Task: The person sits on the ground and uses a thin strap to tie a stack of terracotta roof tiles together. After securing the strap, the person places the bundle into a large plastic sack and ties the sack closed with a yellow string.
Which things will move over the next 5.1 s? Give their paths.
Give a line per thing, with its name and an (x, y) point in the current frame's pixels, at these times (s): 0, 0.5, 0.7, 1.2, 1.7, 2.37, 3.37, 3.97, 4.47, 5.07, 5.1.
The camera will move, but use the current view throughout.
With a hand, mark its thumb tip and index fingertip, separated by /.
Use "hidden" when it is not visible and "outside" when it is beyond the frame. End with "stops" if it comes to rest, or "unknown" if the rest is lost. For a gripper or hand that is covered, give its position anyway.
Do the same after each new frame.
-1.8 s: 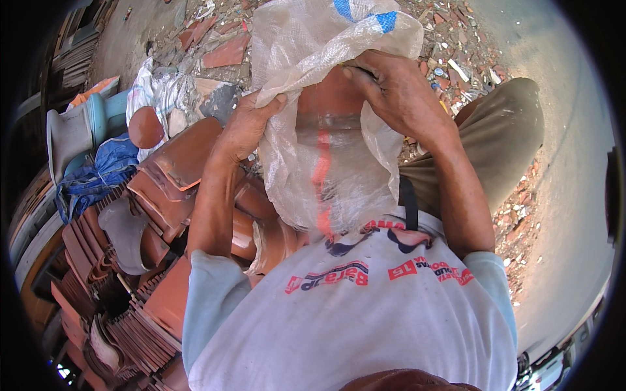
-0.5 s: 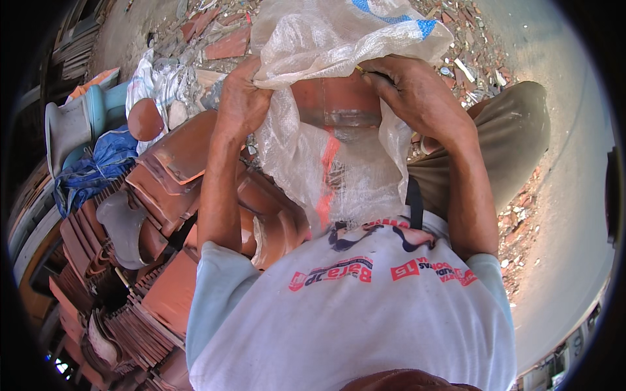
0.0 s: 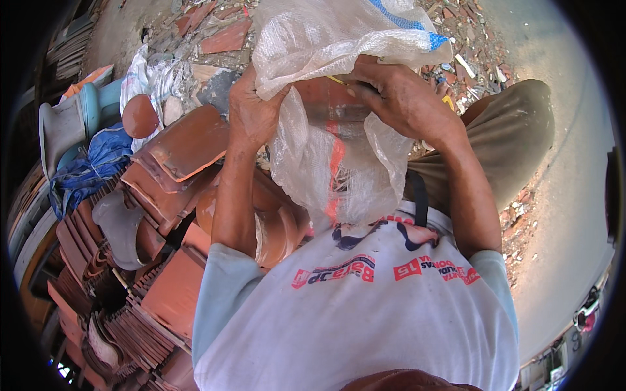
translucent woven plastic sack: (340, 98) (336, 96) (335, 95) (329, 94) (324, 96) (338, 75) (327, 65) (306, 97) (324, 88) stops
yellow plastic string: (335, 80) (339, 80) (340, 80) (329, 84) (305, 90) hidden hidden (193, 102) (186, 101) (187, 113) (186, 114)
left hand: (289, 82)/(284, 62) (270, 81)/(269, 61) (270, 81)/(268, 61) (281, 82)/(279, 70) (271, 84)/(265, 68) (284, 95)/(284, 79) (257, 79)/(279, 67) (149, 86)/(161, 78) (115, 104)/(124, 98) (112, 128)/(120, 125) (111, 130)/(119, 127)
right hand: (355, 89)/(345, 74) (355, 88)/(344, 74) (361, 90)/(346, 73) (357, 93)/(344, 80) (331, 98)/(323, 89) (315, 94)/(312, 83) (303, 92)/(304, 75) (342, 92)/(341, 64) (411, 98)/(410, 79) (415, 97)/(422, 76) (416, 95)/(425, 71)

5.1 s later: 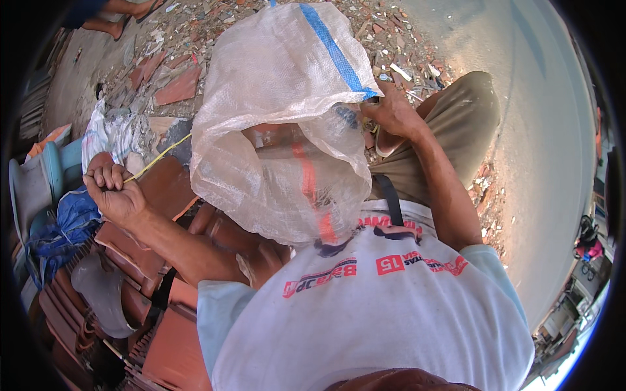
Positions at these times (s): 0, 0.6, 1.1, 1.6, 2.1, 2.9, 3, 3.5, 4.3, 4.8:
translucent woven plastic sack: (284, 117) (278, 115) (308, 128) (298, 103) (292, 114) (309, 166) (311, 151) (306, 112) (263, 115) (293, 122)
yellow plastic string: (161, 156) (217, 109) outside outside outside (389, 149) (361, 90) outside (207, 29) (240, 76)
right hand: (364, 107)/(367, 85) (379, 103)/(376, 91) (234, 101)/(211, 37) outside/(375, 30) (395, 8)/(391, 21) unknown

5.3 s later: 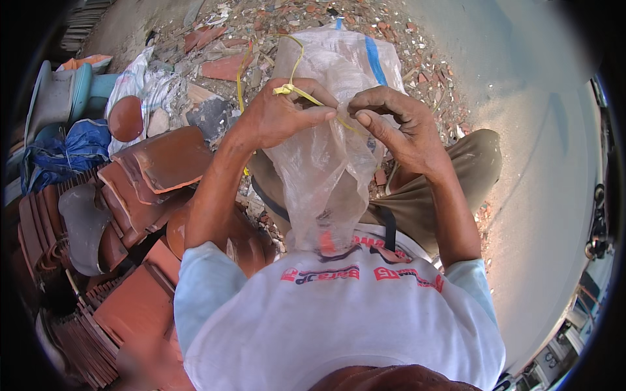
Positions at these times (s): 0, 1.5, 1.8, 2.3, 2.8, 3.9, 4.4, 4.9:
translucent woven plastic sack: (331, 132) (336, 124) (336, 121) (336, 121) (329, 126) (332, 135) (330, 125) (332, 118)
yellow plastic string: (291, 89) (277, 115) (308, 98) (315, 117) (342, 94) (325, 93) (345, 90) (325, 108)
left hand: (331, 116)/(329, 109) (323, 97)/(324, 84) (241, 70)/(293, 71) (291, 104)/(279, 107) (306, 125)/(299, 120) (352, 38)/(342, 59) (335, 103)/(322, 91) (319, 85)/(321, 85)
right hand: (361, 116)/(358, 104) (346, 76)/(346, 61) (380, 71)/(396, 88) (438, 117)/(442, 138) (367, 144)/(366, 121) (323, 108)/(325, 97) (360, 70)/(342, 82) (416, 98)/(382, 102)

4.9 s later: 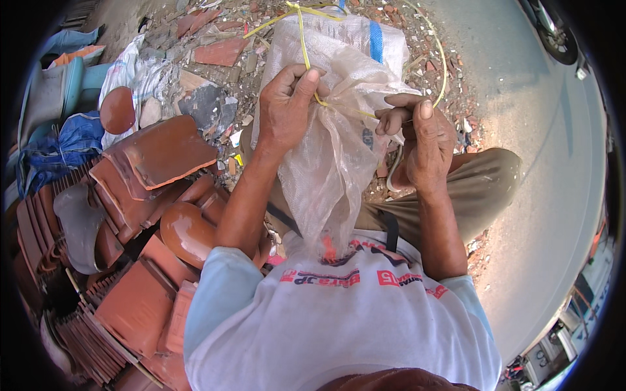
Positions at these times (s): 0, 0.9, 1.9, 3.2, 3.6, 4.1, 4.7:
translucent woven plastic sack: (331, 112) (332, 95) (327, 90) (330, 90) (327, 81) (340, 75) (337, 64)
yellow plastic string: (323, 102) (313, 106) (368, 96) (258, 46) stops
left hand: (316, 75)/(319, 74) (337, 158)/(341, 139) (355, 143)/(347, 128) (329, 110)/(320, 97) (347, 131)/(336, 105) (312, 127)/(325, 83) (347, 118)/(307, 81)
right hand: (430, 98)/(389, 98) (429, 128)/(423, 107) (398, 61)/(402, 55) (440, 101)/(446, 102) (334, 125)/(331, 63) (314, 122)/(316, 87) (308, 97)/(307, 78)

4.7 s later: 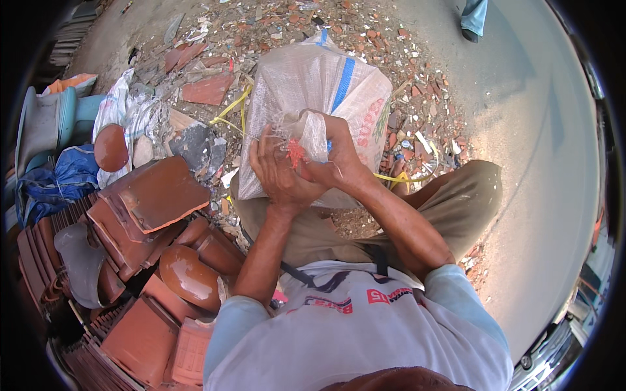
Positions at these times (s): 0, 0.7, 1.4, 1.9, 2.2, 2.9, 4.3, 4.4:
translucent woven plastic sack: (315, 112) (311, 110) (319, 116) (311, 117) (304, 119) (298, 126) (312, 106) (310, 111)
yellow plastic string: (233, 106) (233, 106) (233, 106) (233, 106) (233, 106) (323, 121) (245, 123) (251, 219)
left hand: (329, 163)/(287, 131) (330, 146)/(304, 119) (318, 136)/(303, 115) (318, 128)/(308, 110) (325, 132)/(318, 122) (327, 146)/(320, 128) (339, 131)/(333, 115) (325, 130)/(320, 112)
right hand: (286, 154)/(284, 134) (281, 153)/(279, 138) (285, 169)/(282, 155) (294, 182)/(292, 155) (338, 173)/(359, 126) (344, 43)/(337, 63) (233, 225)/(248, 208) (208, 208)/(236, 186)

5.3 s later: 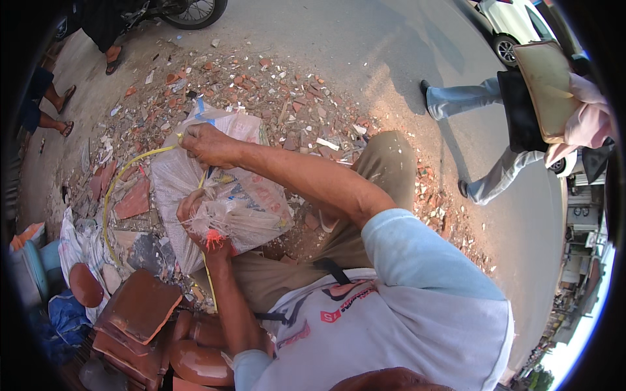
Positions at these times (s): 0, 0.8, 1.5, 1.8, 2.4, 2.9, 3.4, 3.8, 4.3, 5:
translucent woven plastic sack: (223, 191) (220, 172) (217, 176) (214, 180) (217, 184) (217, 185) (221, 187) (218, 189) (227, 194) (230, 192)
yellow plastic string: (166, 150) (250, 187) (258, 207) (251, 195) (248, 193) (247, 200) (247, 203) (241, 220) (229, 226) (216, 270)
left hand: (217, 208)/(208, 195) (223, 197)/(208, 179) (222, 200)/(206, 182) (211, 202)/(195, 188) (209, 205)/(198, 199) (207, 206)/(198, 202) (208, 205)/(199, 202) (205, 200)/(195, 196) (213, 185)/(204, 179) (214, 187)/(211, 185)
right hand: (181, 145)/(186, 150) (240, 195)/(248, 202) (250, 227)/(252, 215) (244, 213)/(259, 218) (247, 210)/(256, 222) (247, 221)/(257, 226) (246, 223)/(252, 227) (241, 247)/(243, 237) (231, 264)/(236, 249) (225, 352)/(218, 348)

